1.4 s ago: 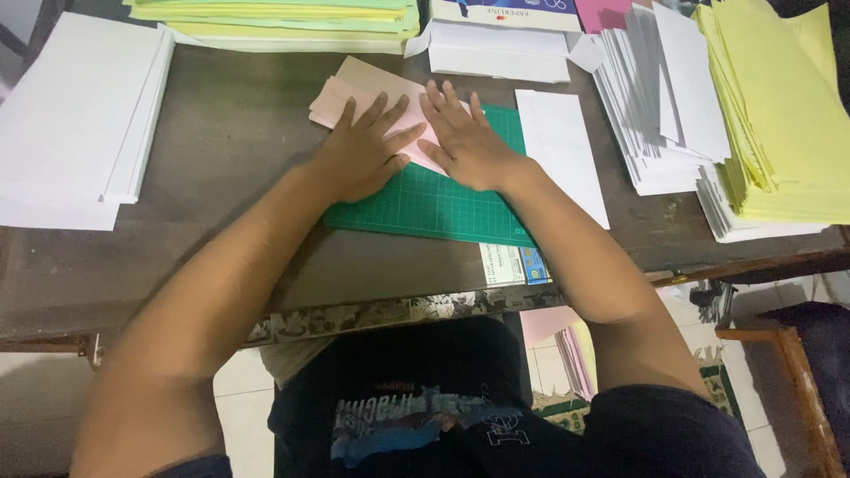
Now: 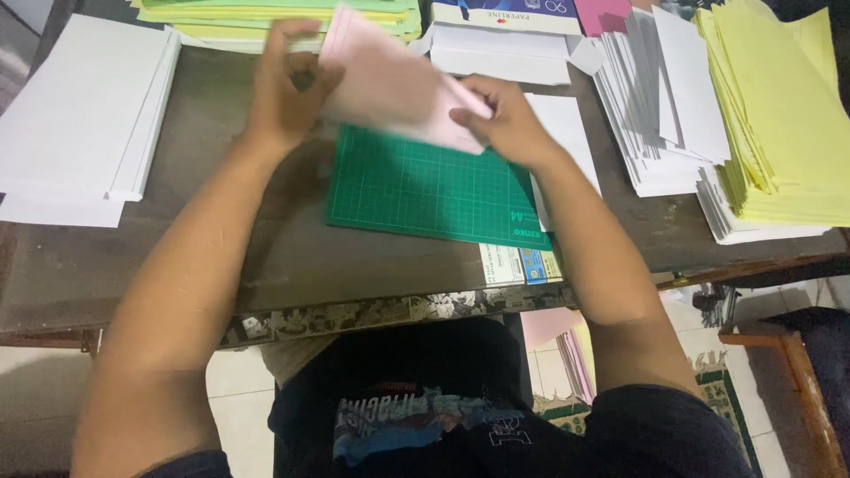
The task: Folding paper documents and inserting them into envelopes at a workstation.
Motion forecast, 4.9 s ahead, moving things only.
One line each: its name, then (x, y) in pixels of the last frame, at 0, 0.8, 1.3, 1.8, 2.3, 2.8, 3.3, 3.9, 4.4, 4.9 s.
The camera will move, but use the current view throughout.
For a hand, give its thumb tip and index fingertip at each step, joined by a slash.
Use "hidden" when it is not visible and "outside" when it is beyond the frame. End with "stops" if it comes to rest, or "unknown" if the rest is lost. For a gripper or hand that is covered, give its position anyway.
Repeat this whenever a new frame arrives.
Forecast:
folded pink paper: (398, 85) (433, 108) (416, 116) (413, 114) (415, 122) (410, 121) (418, 133) (414, 128) (412, 123) (427, 138)
left hand: (340, 68)/(319, 30) (408, 178)/(427, 152) (409, 178)/(425, 153) (398, 163)/(409, 144) (379, 136)/(382, 131) (368, 73)/(363, 73) (426, 113)/(422, 80) (400, 103)/(371, 60) (400, 104)/(371, 61) (397, 100)/(378, 76)
right hand: (453, 114)/(446, 103) (468, 109)/(464, 87) (435, 142)/(429, 118) (439, 161)/(416, 111) (437, 166)/(414, 117) (432, 143)/(416, 107) (432, 148)/(424, 105) (430, 151)/(443, 99) (433, 135)/(448, 95) (434, 148)/(458, 129)

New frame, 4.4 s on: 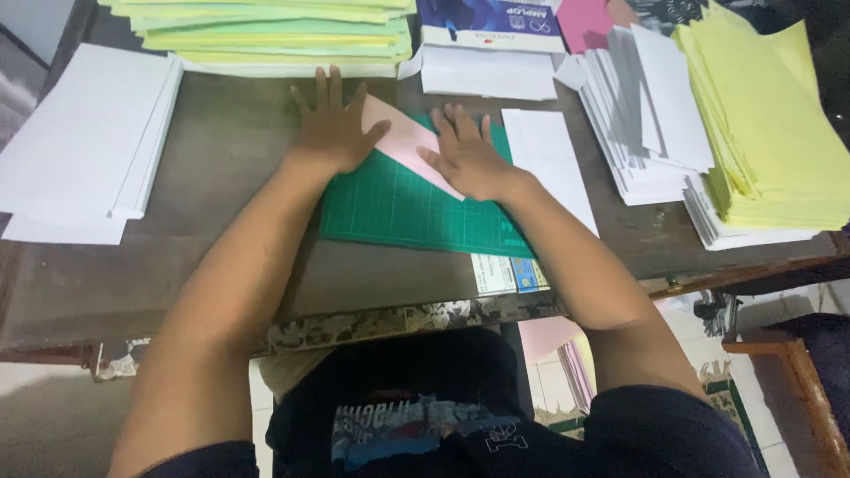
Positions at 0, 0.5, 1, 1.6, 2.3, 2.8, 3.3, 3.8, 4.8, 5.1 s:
folded pink paper: (401, 138) (416, 152) (428, 128) (630, 2) (587, 17) (464, 81) (390, 136) (359, 163) (421, 158) (433, 144)
white envelope: (550, 162) (550, 162) (550, 162) (542, 166) (360, 194) (378, 168) (367, 206) (378, 185) (382, 176) (386, 162)
left hand: (389, 121)/(362, 81) (387, 116)/(368, 94) (405, 87)/(372, 61) (537, 227)/(558, 210) (416, 130)/(411, 136) (393, 145)/(397, 122) (410, 145)/(411, 141) (404, 147)/(406, 145) (406, 168)/(405, 172) (407, 192)/(414, 190)
right hand: (420, 148)/(435, 111) (422, 161)/(446, 143) (440, 159)/(439, 148) (559, 33)/(582, 24) (536, 44)/(557, 32) (450, 108)/(457, 85) (405, 163)/(388, 129) (396, 186)/(387, 171) (442, 168)/(436, 167) (451, 148)/(447, 132)

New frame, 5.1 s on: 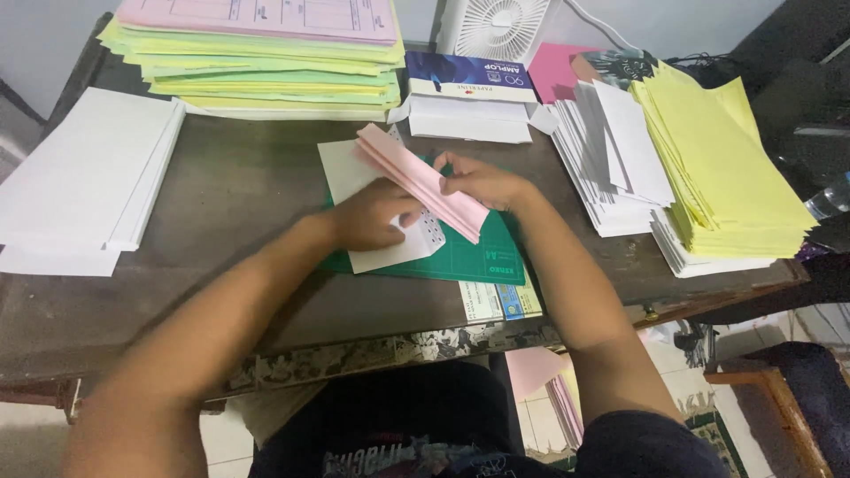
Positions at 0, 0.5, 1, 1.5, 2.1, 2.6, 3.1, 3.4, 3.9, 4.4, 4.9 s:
folded pink paper: (420, 183) (407, 154) (421, 159) (426, 164) (413, 173) (419, 180) (438, 200) (437, 203) (438, 209) (434, 200) (438, 172)
white envelope: (377, 199) (374, 201) (373, 201) (373, 201) (371, 200) (368, 194) (377, 201) (379, 201) (381, 204) (382, 201) (387, 171)
left hand: (397, 227)/(404, 226) (406, 231)/(411, 226) (396, 229)/(399, 225) (394, 224)/(386, 227) (393, 220)/(398, 219) (385, 211)/(397, 216) (392, 227)/(401, 226) (396, 223)/(397, 225) (400, 228)/(412, 224) (393, 222)/(407, 222) (418, 195)/(417, 209)
right hand: (437, 187)/(433, 173) (417, 188)/(416, 161) (433, 195)/(438, 169) (431, 201)/(442, 172) (419, 212)/(428, 187) (421, 193)/(444, 194) (436, 154)/(439, 136) (435, 156)/(431, 148) (430, 164)/(429, 156) (417, 158)/(438, 126) (432, 160)/(427, 154)

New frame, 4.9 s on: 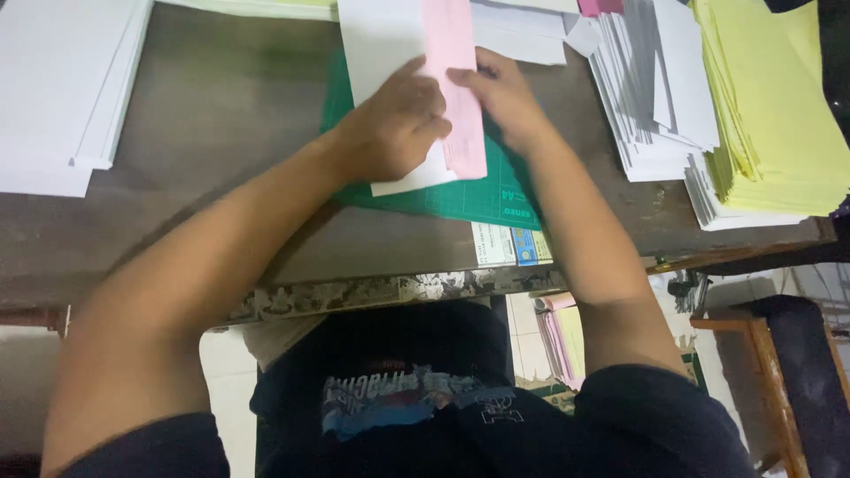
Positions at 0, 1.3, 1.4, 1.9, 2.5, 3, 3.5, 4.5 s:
folded pink paper: (458, 90) (450, 59) (452, 63) (452, 64) (449, 105) hidden hidden hidden
white envelope: (398, 85) (405, 69) (409, 70) (419, 100) (415, 127) (392, 93) (410, 84) (392, 81)
left hand: (433, 117)/(431, 134) (378, 68)/(382, 25) (383, 77)/(384, 27) (370, 37)/(367, 14) (392, 62)/(405, 70) (351, 21)/(358, 17) (384, 41)/(370, 14) (372, 62)/(380, 42)
right hand: (451, 75)/(445, 67) (452, 64)/(451, 72) (454, 59)/(453, 70) (459, 76)/(476, 90) (447, 64)/(451, 82) (420, 108)/(425, 113) (425, 101)/(434, 106) (446, 68)/(427, 57)

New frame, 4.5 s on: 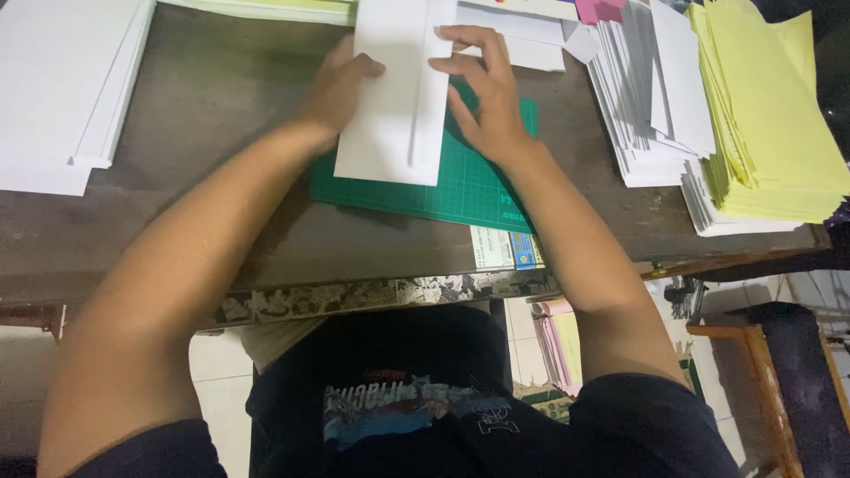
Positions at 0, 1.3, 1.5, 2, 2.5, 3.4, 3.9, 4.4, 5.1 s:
white envelope: (396, 88) (647, 76) (648, 80) (693, 91) stops
white envelope: hidden hidden hidden (485, 35) (486, 34) (471, 43) (486, 49) (489, 53) (559, 105)
left hand: (375, 69)/(383, 49) (419, 116)/(418, 123) (419, 118)/(419, 124) (418, 118)/(420, 122) (385, 93)/(388, 91) (382, 77)/(368, 28) (309, 17)/outside outside/(353, 2) (372, 106)/(346, 53)
right hand: (449, 75)/(430, 64) (616, 68)/(642, 35) (610, 75)/(633, 44) (499, 40)/(495, 28) (495, 34)/(499, 22) (447, 70)/(459, 62) (456, 63)/(474, 49) (462, 64)/(484, 46) (508, 58)/(526, 46)

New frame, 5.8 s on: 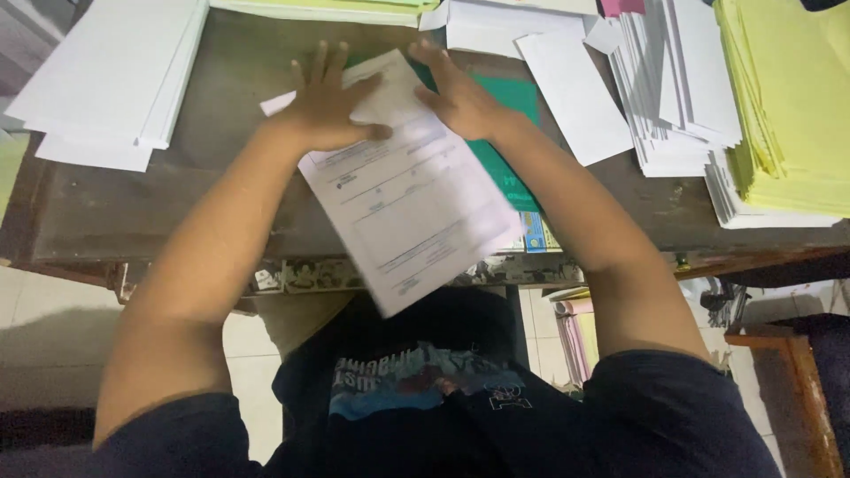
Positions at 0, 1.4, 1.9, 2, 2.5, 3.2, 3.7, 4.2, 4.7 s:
pink printed form: (398, 179) (414, 176) (428, 166) (444, 160) (421, 143) (410, 134) (409, 136) (429, 140) (430, 139)
left hand: (393, 133)/(381, 73) (409, 135)/(396, 53) (392, 113)/(366, 28) (392, 90)/(351, 19) (367, 56)/(352, 60) (396, 115)/(380, 84) (433, 150)/(416, 108) (419, 112)/(430, 77) unknown
right hand: (416, 87)/(414, 47) (440, 110)/(437, 75) (463, 93)/(462, 56) (460, 80)/(464, 43) (469, 55)/(472, 61) (461, 61)/(466, 67) (469, 73)/(466, 67) (455, 86)/(462, 89) (453, 72)/(455, 84)

